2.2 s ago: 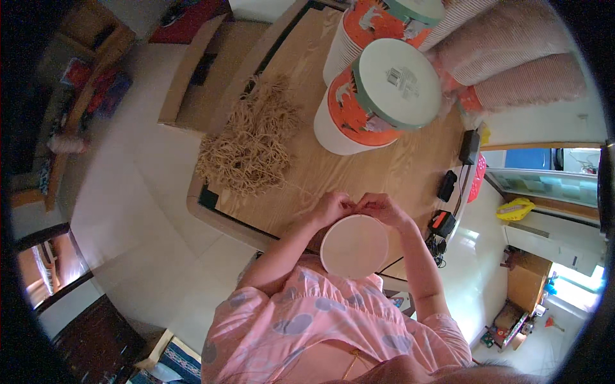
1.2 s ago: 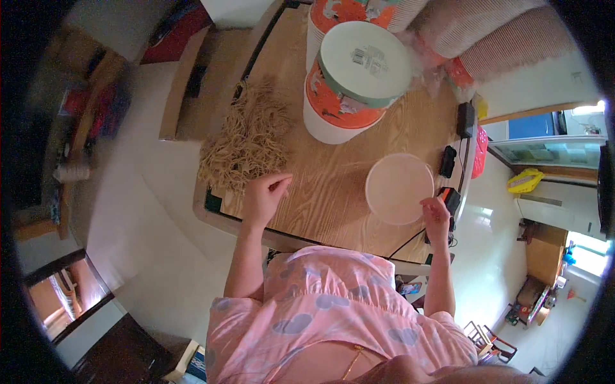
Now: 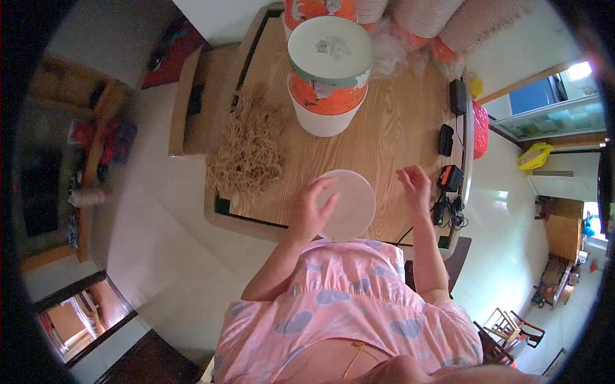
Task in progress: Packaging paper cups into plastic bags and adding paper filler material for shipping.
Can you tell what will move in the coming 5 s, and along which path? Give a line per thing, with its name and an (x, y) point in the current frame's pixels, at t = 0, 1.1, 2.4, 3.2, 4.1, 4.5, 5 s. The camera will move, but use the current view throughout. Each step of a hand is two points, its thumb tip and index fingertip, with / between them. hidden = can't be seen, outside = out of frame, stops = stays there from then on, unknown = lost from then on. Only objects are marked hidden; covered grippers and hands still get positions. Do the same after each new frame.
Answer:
orange paper bucket with white interior: (343, 204) (338, 204) (328, 207) stops
piece of tan twine: (396, 175) (360, 201) (344, 183) (346, 193) (346, 190) (340, 185) (344, 181)
left hand: (334, 196)/(328, 180) (357, 210)/(355, 204) (342, 184)/(339, 183) (347, 195)/(349, 194) (347, 193)/(346, 191) (339, 185)/(338, 184) (342, 182)/(340, 184)
right hand: (400, 172)/(401, 174) (367, 204)/(368, 202) (358, 190)/(353, 175) (356, 195)/(355, 191) (355, 191)/(356, 190) (364, 177)/(364, 178) (357, 178)/(353, 177)

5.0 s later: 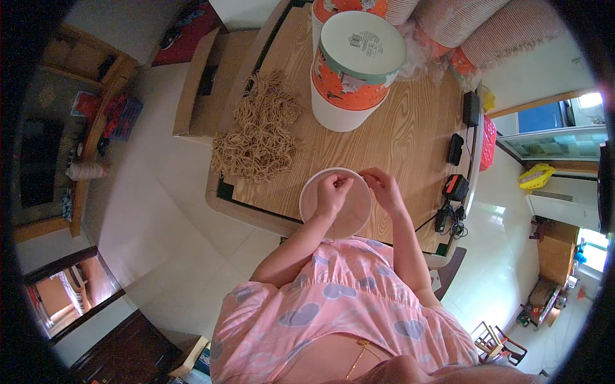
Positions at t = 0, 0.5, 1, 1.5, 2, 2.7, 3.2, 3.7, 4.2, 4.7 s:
orange paper bucket with white interior: (335, 204) (332, 201) (332, 200) (349, 208) (367, 220) stops
piece of tan twine: (353, 179) (355, 177) (365, 179) (361, 172) (359, 181) (355, 185) (354, 184) (359, 175) stops
right hand: (366, 177)/(362, 175) (362, 178)/(359, 178) (371, 171)/(370, 172) (368, 165)/(369, 165) (368, 167)/(368, 166) (360, 161)/(363, 169) (369, 164)/(370, 165) (367, 166)/(368, 166) (359, 169)/(361, 169) (360, 174)/(357, 166)

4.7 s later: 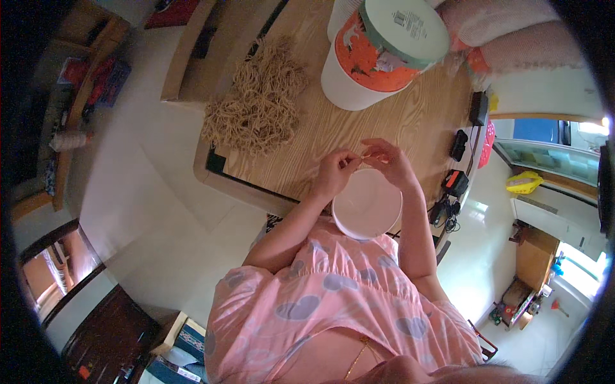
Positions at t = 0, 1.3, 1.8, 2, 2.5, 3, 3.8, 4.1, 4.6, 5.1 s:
left hand: (359, 161)/(356, 162) (356, 166)/(352, 165) (351, 172)/(357, 165) (356, 171)/(358, 167) (362, 163)/(363, 168) (361, 162)/(364, 167) (360, 167)/(361, 165) (356, 168)/(356, 166) (353, 162)/(355, 159) (354, 169)/(353, 166)
right hand: (367, 158)/(365, 148) (367, 155)/(367, 154) (364, 158)/(364, 155) (365, 160)/(365, 157) (372, 168)/(373, 165) (370, 171)/(370, 167) (372, 171)/(373, 156) (365, 171)/(368, 153) (366, 170)/(368, 153) (363, 171)/(365, 158)

